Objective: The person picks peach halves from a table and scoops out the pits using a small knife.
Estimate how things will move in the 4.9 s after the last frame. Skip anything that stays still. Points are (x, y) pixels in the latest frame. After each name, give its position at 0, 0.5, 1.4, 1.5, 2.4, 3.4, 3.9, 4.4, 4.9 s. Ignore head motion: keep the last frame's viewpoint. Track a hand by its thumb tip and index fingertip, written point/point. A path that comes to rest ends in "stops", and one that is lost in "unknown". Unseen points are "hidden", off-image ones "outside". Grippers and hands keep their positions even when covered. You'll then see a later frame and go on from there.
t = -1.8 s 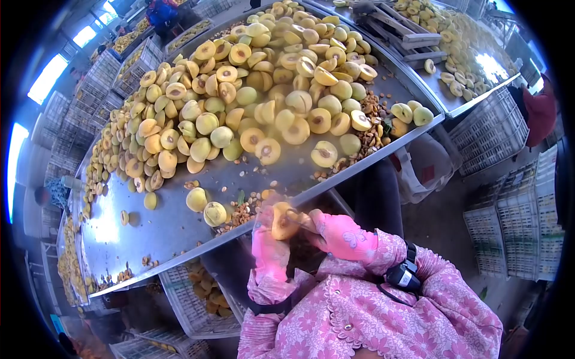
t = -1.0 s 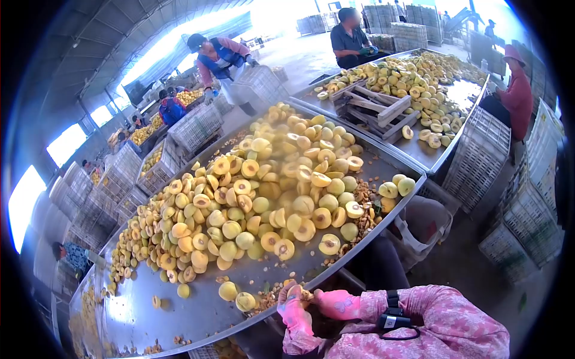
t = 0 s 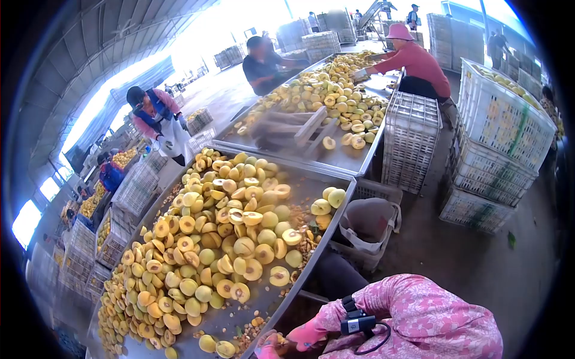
small pitting knife: (286, 342) (286, 343) (301, 351) (306, 349) (273, 301) (273, 327) (275, 330) (269, 334) (274, 332)
yellow peach half: (240, 293) (240, 293) (240, 293) (240, 293) (258, 311) (257, 322) (245, 333) (248, 338) (251, 341)
left hand: (272, 335)/(278, 334) (275, 333)/(282, 333) outside outside (259, 310)/(251, 307) (260, 318)/(249, 321) (226, 336)/(237, 323) (229, 341)/(241, 325) (229, 340)/(241, 326)
right hand: (301, 348)/(301, 347) (301, 351)/(300, 351) (317, 349)/(314, 345) (309, 349)/(317, 345) (271, 311)/(268, 306) (272, 337)/(272, 336) (286, 332)/(282, 333) (279, 341)/(278, 336) (291, 337)/(283, 331)

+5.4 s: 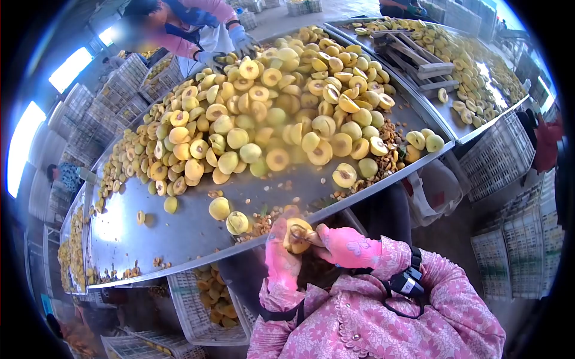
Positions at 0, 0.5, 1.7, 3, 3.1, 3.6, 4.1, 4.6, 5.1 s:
small pitting knife: (311, 237) (308, 242) (316, 266) (316, 261) (315, 262) (323, 252) (321, 214) (319, 220) (316, 222)
yellow peach half: (297, 235) (298, 239) (306, 262) hidden hidden hidden hidden hidden hidden
yellow peach half: (278, 159) (278, 159) (278, 159) (278, 159) (278, 159) (295, 153) (304, 206) (308, 214) (308, 214)
left hand: (277, 221)/(290, 211) (289, 223)/(288, 218) (306, 247)/(309, 242) (191, 260)/(182, 251) (215, 228)/(204, 214) (300, 148)/(296, 141) (294, 194)/(302, 188) (297, 199)/(304, 194) (301, 200)/(302, 198)
right hand: (316, 246)/(324, 241) (313, 243)/(314, 252) (320, 277)/(328, 280) (327, 269)/(327, 264) (329, 270)/(328, 266) (332, 259)/(333, 258) (327, 230)/(327, 225) (323, 228)/(324, 229) (319, 230)/(325, 228)

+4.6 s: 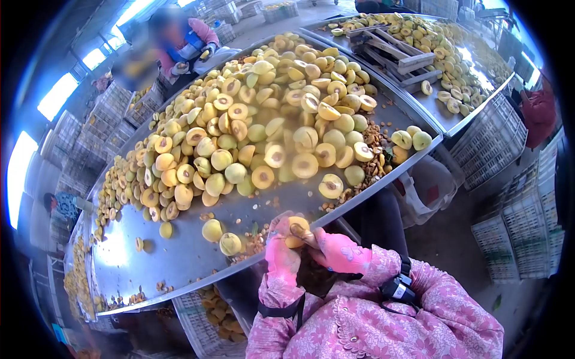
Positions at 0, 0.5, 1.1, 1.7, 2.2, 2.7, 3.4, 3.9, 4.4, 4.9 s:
small pitting knife: (306, 237) (306, 238) (306, 245) (300, 261) (304, 273) (321, 257) (298, 227) (300, 240) (306, 242) (305, 266)
yellow peach half: (262, 177) (262, 177) (262, 177) (262, 177) (262, 177) (266, 174) (275, 222) (283, 236) (293, 238) (270, 254)
left hand: (282, 219)/(289, 213) (287, 218)/(288, 215) (285, 223)/(287, 220) (284, 231)/(289, 227) (192, 287)/(184, 281) (271, 173)/(257, 161) (270, 220)/(275, 212) (266, 228)/(277, 217) (289, 225)/(290, 221) (257, 244)/(261, 235)
right hand: (311, 245)/(313, 245) (308, 245)/(315, 242) (314, 258)/(311, 252) (305, 273)/(317, 277) (314, 281)/(317, 272) (326, 264)/(332, 261) (303, 234)/(305, 244) (303, 250)/(303, 248) (316, 251)/(316, 241) (316, 279)/(316, 281)

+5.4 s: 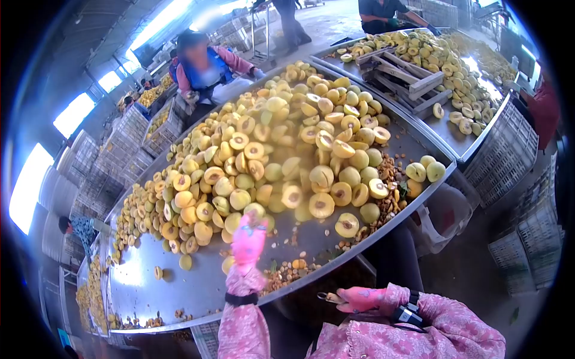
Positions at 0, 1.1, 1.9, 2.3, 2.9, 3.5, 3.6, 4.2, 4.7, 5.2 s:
small pitting knife: (331, 298) (322, 276) (320, 282) (316, 282) (318, 291) (317, 296) (317, 297) (310, 301) (322, 303) (345, 280)
yellow peach half: (292, 196) (295, 278) (309, 279) (306, 279) (306, 283) (308, 285) (308, 285) (301, 286) hidden hidden
yellow peach half: (304, 212) (304, 212) (304, 212) (304, 212) (304, 212) (304, 212) (304, 212) (304, 212) (304, 212) (299, 234)
left hand: (265, 220)/(253, 209) (277, 270)/(290, 254) (300, 267)/(304, 261) (298, 269)/(299, 261) (300, 272)/(303, 267) (301, 275)/(302, 268) (301, 275)/(302, 268) (286, 279)/(288, 268) (249, 274)/(236, 260) (291, 227)/(301, 219)
right hand: (337, 299)/(343, 304) (335, 289)/(328, 284) (324, 284)/(325, 295) (321, 283)/(320, 294) (325, 302)/(327, 303) (324, 308)/(327, 309) (322, 309)/(327, 310) (315, 315)/(317, 316) (332, 310)/(337, 309) (348, 292)/(349, 287)

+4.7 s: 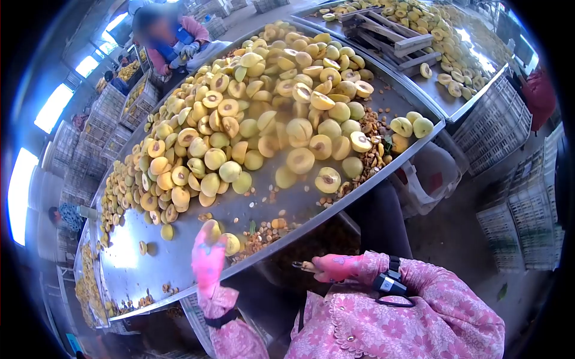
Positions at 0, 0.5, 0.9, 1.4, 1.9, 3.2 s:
small pitting knife: (305, 266) (327, 240) (299, 242) (298, 244) (298, 273) (325, 213)
yellow peach half: (286, 176) (277, 190) (279, 238) (286, 240) (276, 256) hidden
yellow peach half: (300, 161) (300, 161) (300, 161) (300, 161) (300, 161) (304, 205)
left hand: (224, 236)/(211, 222) (266, 183)/(278, 174) (260, 223)/(278, 215) (276, 227)/(278, 219) (255, 245)/(264, 234) (298, 209)/(298, 192)
right hand: (316, 274)/(321, 272) (331, 253)/(332, 247) (306, 257)/(308, 250) (310, 253)/(315, 246) (310, 289)/(311, 287) (326, 227)/(325, 222)

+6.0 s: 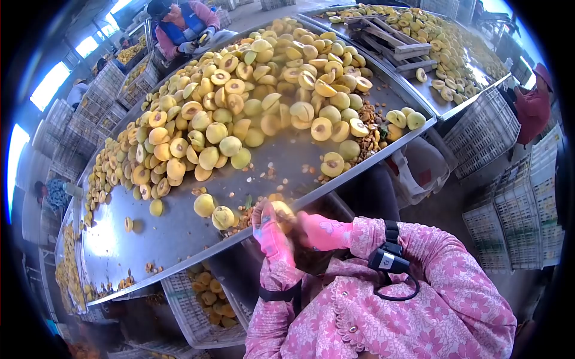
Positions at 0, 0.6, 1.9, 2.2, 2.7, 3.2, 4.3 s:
small pitting knife: (294, 222) (296, 229) (297, 244) (298, 242) (289, 230) hidden (343, 208)
yellow peach half: (281, 215) (286, 222) (289, 237) (289, 234) (258, 263) hidden hidden
yellow peach half: (332, 163) (332, 163) (332, 163) (332, 163) (332, 163) (332, 163) (299, 184)
left hand: (268, 204)/(266, 200) (275, 208)/(271, 202) (283, 221)/(281, 217) (282, 221)/(281, 220) (236, 256)/(245, 251) (246, 209)/(238, 193) (297, 169)/(300, 164)
right hand: (296, 225)/(295, 233) (299, 233)/(302, 241) (306, 257)/(309, 259) (301, 248)/(303, 252) (300, 237)/(301, 231) (341, 265)/(335, 262) (343, 221)/(346, 217)

